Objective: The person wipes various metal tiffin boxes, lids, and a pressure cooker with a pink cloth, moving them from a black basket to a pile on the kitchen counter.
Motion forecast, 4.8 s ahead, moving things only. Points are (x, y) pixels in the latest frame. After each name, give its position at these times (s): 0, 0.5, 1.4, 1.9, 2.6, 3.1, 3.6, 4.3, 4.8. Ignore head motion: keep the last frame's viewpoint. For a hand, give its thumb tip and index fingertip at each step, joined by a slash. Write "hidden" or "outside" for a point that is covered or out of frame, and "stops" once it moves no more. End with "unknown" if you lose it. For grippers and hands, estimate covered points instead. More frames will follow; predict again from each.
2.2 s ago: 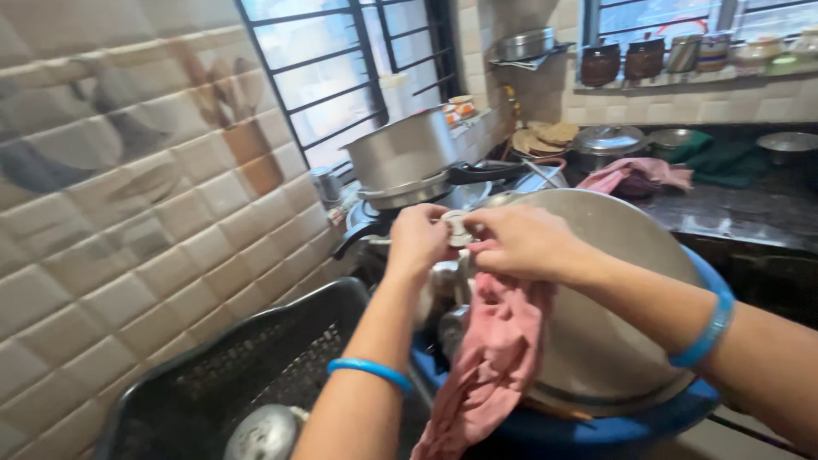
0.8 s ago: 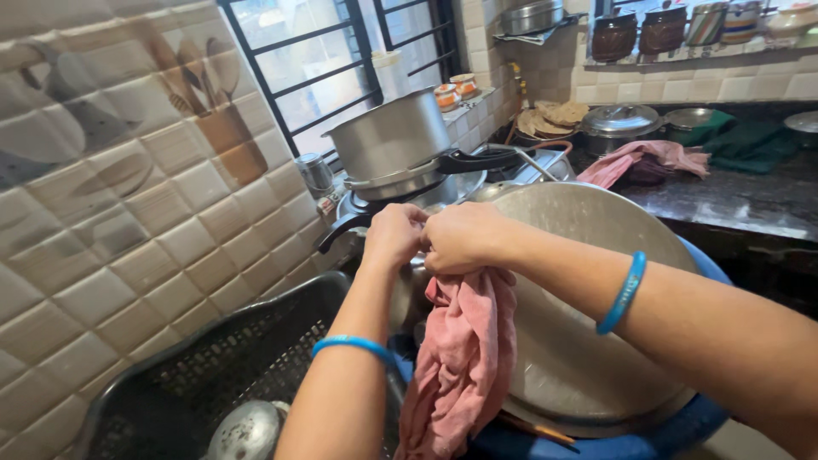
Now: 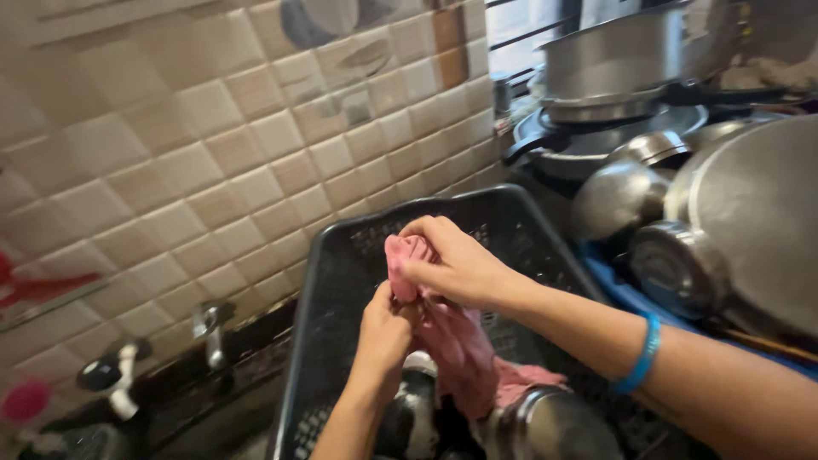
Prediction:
pink cloth: (450, 335) (471, 309) (471, 286) (485, 270) (363, 314) (424, 322) (422, 340) (475, 369) (460, 360)
round steel tiffin box: hidden outside hidden hidden (396, 367) (371, 373) (367, 332) (400, 289) (329, 273)
left hand: (421, 298)/(424, 283) (375, 311)/(383, 304) (479, 396)/(467, 402) (490, 387)/(495, 385) (342, 299)/(391, 285) (425, 307)/(394, 287) (333, 289)/(372, 288) (363, 331)/(387, 305) (378, 298)/(370, 296)
right hand: (398, 274)/(402, 232) (469, 295)/(470, 236) (469, 270)/(477, 216) (484, 240)/(485, 207) (389, 353)/(373, 339) (403, 280)/(392, 259) (408, 282)/(396, 251) (425, 240)/(406, 254) (413, 268)/(400, 306)

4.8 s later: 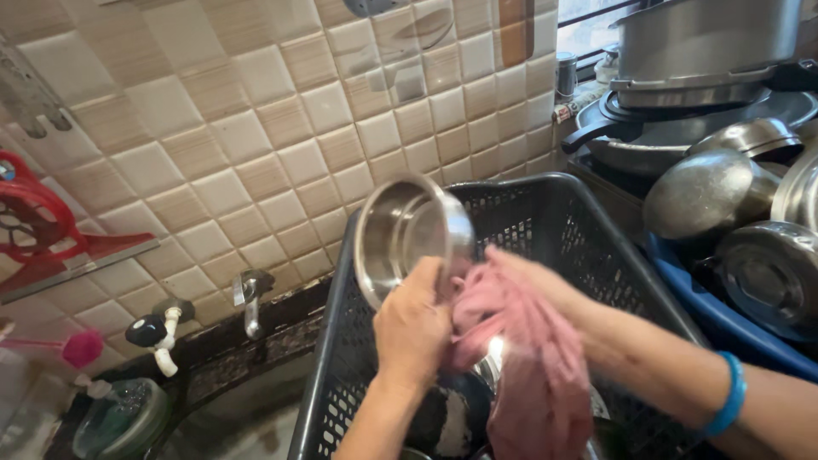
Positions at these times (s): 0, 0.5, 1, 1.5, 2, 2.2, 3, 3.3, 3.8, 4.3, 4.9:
pink cloth: (530, 358) (474, 307) (484, 315) (562, 354) (562, 309) (537, 300) (514, 366) (508, 386) (535, 382) (519, 414) (526, 398)
round steel tiffin box: (414, 245) (415, 285) (417, 283) (482, 292) (489, 296) (475, 312) (459, 272) (445, 295) (474, 311) (473, 291) (467, 290)
left hand: (453, 280)/(444, 276) (374, 265)/(404, 257) (371, 267)/(397, 254) (396, 265)/(447, 282) (437, 291)/(461, 267) (453, 308)/(451, 263) (439, 266)/(429, 239) (435, 273)/(429, 246) (448, 269)/(451, 256) (441, 269)/(441, 252) (442, 270)/(442, 247)
right hand: (489, 255)/(471, 291) (482, 319)/(455, 283) (482, 305)/(462, 265) (514, 232)/(503, 222) (583, 207)/(559, 192) (535, 236)/(516, 212) (451, 375)/(431, 292) (481, 335)/(447, 313) (471, 307)/(442, 287) (455, 344)/(444, 330) (495, 331)/(479, 314)

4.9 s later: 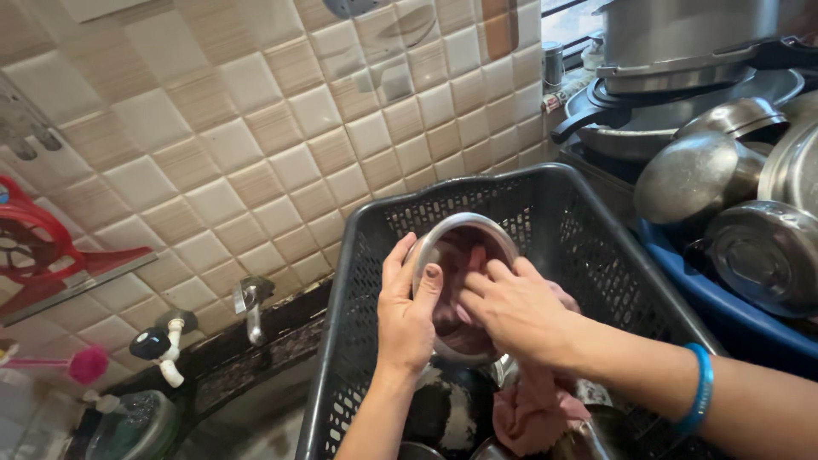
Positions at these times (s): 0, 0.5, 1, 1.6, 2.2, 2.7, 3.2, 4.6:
pink cloth: (527, 390) (528, 391) (533, 345) (548, 405) (545, 354) (547, 368) (553, 358) (557, 377)
round steel tiffin box: (463, 286) (480, 304) (470, 291) (428, 290) (439, 251) (443, 279) (464, 250) (512, 269)
left hand: (436, 267)/(436, 245) (466, 278)/(462, 256) (473, 289)/(465, 251) (373, 259)/(389, 250) (404, 254)/(382, 238) (403, 265)/(407, 265) (404, 265)/(393, 272) (532, 295)/(539, 288)
right hand: (494, 325)/(476, 310) (486, 316)/(480, 296) (514, 290)/(484, 284) (474, 333)/(474, 316) (503, 244)/(491, 252) (504, 267)/(491, 270) (531, 243)/(525, 246) (529, 291)/(548, 285)

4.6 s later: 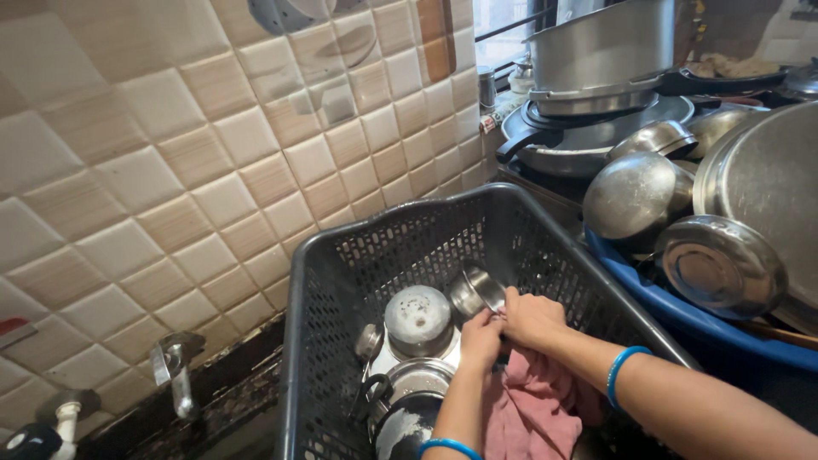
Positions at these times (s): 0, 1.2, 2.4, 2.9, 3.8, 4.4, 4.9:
pink cloth: (534, 402) (524, 386) (517, 356) (504, 334) (499, 366) (530, 414) (525, 431)
round steel tiffin box: (477, 294) (487, 295) (466, 331) stops
small aluminium pot: (418, 319) (418, 319) (403, 317) (374, 286) (407, 317) (436, 334) (435, 336)
left hand: (499, 319)/(504, 309) (470, 308)/(463, 282) (432, 337)/(397, 277) (350, 282)/(359, 269) (360, 320)/(400, 294) (392, 323)/(429, 309) (393, 329)/(430, 310)
right hand: (497, 315)/(514, 307) (491, 318)/(497, 330) (506, 300)/(485, 285) (498, 251)/(485, 229) (454, 294)/(436, 221) (463, 344)/(442, 326) (457, 361)/(444, 340)

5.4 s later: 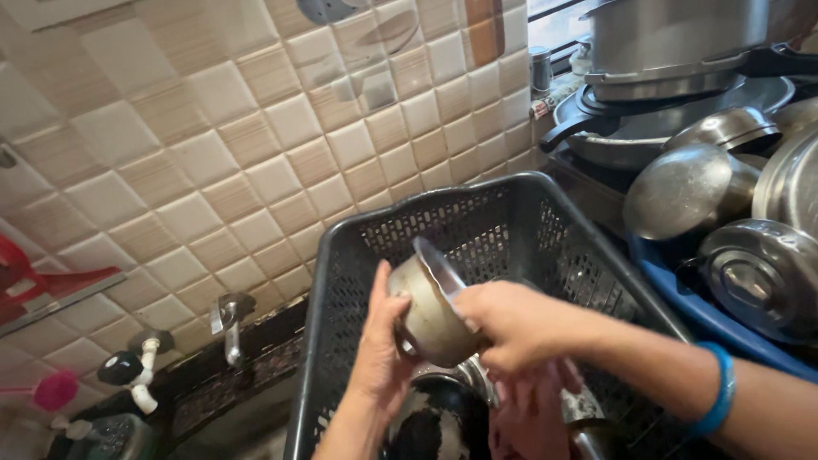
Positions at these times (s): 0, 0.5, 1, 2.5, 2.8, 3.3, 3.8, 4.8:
pink cloth: (527, 409) (514, 329) (491, 370) (530, 364) (530, 357) (532, 367) (531, 364) (512, 364)
small aluminium pot: (435, 307) (450, 337) (435, 337) (441, 302) (428, 287) (489, 256) (498, 268) hidden
steel ladle: (380, 308) (380, 308) (380, 308) (380, 308) (380, 308) (380, 308) (385, 300) (431, 293)
left hand: (401, 294)/(388, 262) (415, 296)/(424, 313) (414, 315)/(437, 290) (380, 277)/(406, 276) (358, 285)/(380, 275) (431, 349)/(432, 336) (389, 323)/(382, 318) (427, 340)/(412, 339)
right hand: (479, 360)/(451, 338) (498, 245)/(486, 217) (450, 292)/(436, 278) (490, 223)/(466, 234) (486, 255)/(474, 250) (523, 251)/(524, 251) (517, 277)/(524, 268) (458, 283)/(447, 252)

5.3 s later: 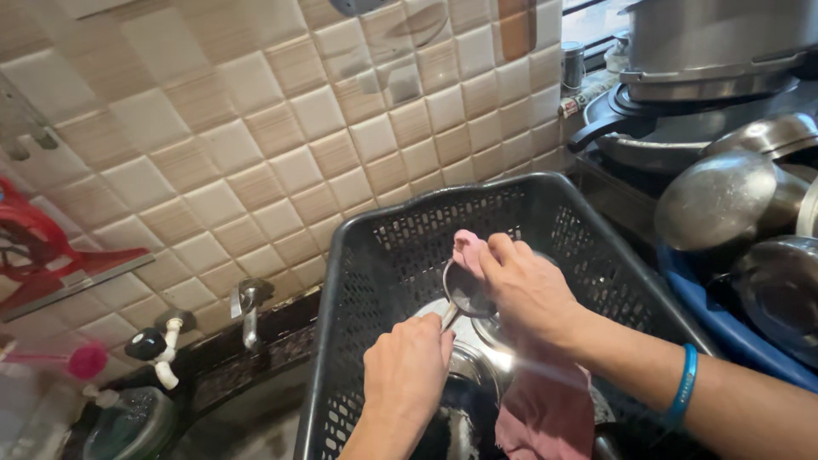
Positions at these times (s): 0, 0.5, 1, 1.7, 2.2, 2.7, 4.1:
pink cloth: (539, 383) (547, 393) (552, 391) (548, 387) (536, 376) (539, 370) (532, 354)
steel ladle: (465, 291) (466, 288) (469, 305) (460, 305) (429, 282) (460, 288) (468, 273)
left hand: (450, 334)/(432, 342) (448, 338)/(435, 342) (358, 273)/(410, 282) (450, 309)/(462, 301) (412, 297)/(423, 289) (444, 304)/(456, 294) (449, 301)/(459, 288)
right hand: (492, 298)/(479, 259) (486, 317)/(464, 291) (487, 336)/(470, 299) (490, 310)/(458, 287) (481, 291)/(480, 281) (498, 283)/(482, 261) (504, 239)/(479, 258)

